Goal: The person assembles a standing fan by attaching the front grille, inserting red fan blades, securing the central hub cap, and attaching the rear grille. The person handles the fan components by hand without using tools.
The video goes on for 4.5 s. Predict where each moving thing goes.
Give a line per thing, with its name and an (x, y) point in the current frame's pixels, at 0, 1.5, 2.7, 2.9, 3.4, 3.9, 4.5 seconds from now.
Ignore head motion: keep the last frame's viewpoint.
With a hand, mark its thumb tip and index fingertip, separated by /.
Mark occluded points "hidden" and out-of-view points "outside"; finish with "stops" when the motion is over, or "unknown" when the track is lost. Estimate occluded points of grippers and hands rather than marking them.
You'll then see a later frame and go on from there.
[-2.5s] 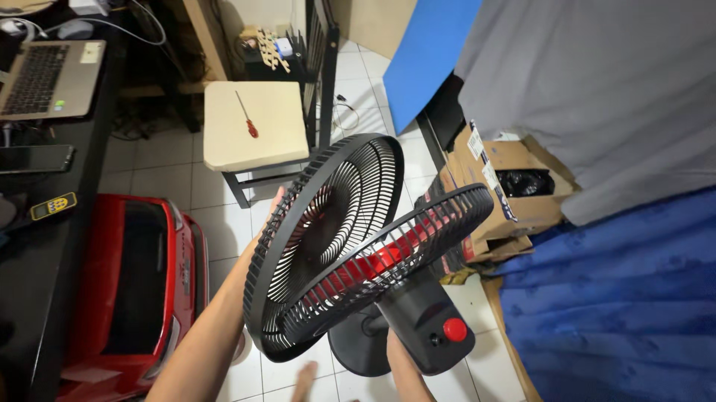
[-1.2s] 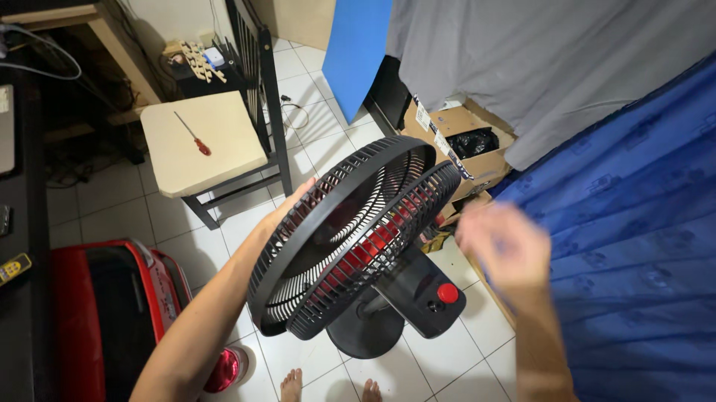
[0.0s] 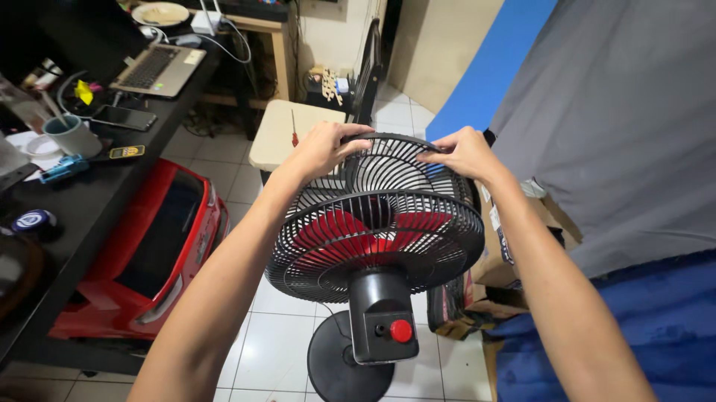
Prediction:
black front fan grille with red badge: (375, 201) (377, 202) (378, 183) (374, 175) (374, 174) (369, 178) (367, 179)
left hand: (370, 145)/(370, 129) (334, 161)/(338, 142) (306, 138)/(310, 115) (305, 123)/(308, 101) (314, 108)/(317, 99) stops
right hand: (420, 159)/(427, 147) (420, 143)/(429, 137) (436, 95)/(436, 88) (427, 83)/(429, 79) (424, 83)/(426, 82) (422, 90)/(423, 87) (429, 97)/(425, 92)

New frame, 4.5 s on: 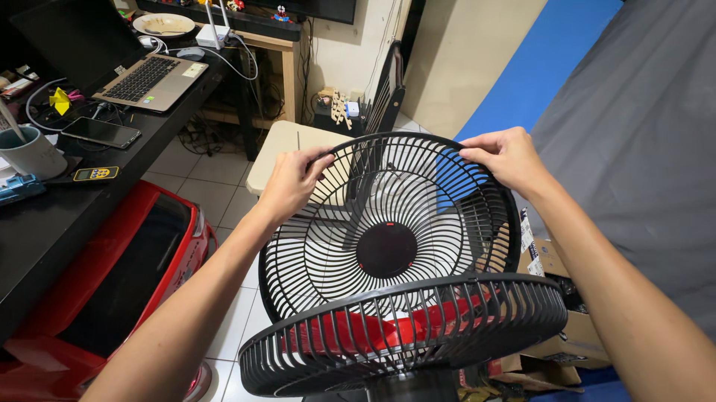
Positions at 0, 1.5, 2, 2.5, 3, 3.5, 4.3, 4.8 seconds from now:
black front fan grille with red badge: (387, 248) (423, 299) (416, 235) (379, 113) outside outside outside outside
left hand: (330, 157)/(334, 152) outside (296, 239)/(307, 214) unknown
right hand: (466, 153)/(460, 145) (590, 274)/(626, 253) (563, 208)/(554, 195) outside outside outside outside (402, 286)/(443, 272)

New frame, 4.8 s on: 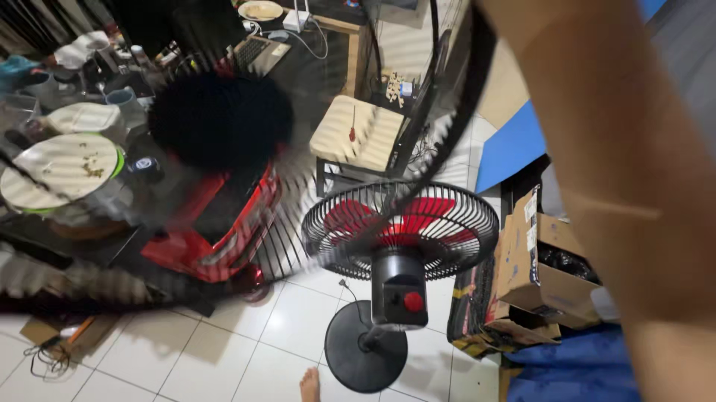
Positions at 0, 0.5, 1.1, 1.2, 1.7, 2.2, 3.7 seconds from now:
black front fan grille with red badge: (218, 121) (369, 100) (396, 198) (395, 195) (391, 191) (394, 190) (371, 209)
left hand: (144, 71)/(148, 24) (277, 48)/(290, 21) (346, 179)/(349, 161) (343, 182)/(346, 163) (355, 188)/(356, 165) (376, 174)/(380, 159) (330, 234)/(323, 200)
right hand: (388, 14)/(405, 2) (436, 44)/(446, 32) (430, 174)/(433, 163) (432, 176)/(430, 166) (426, 186)/(424, 172) (429, 176)/(428, 162) (414, 216)/(413, 199)

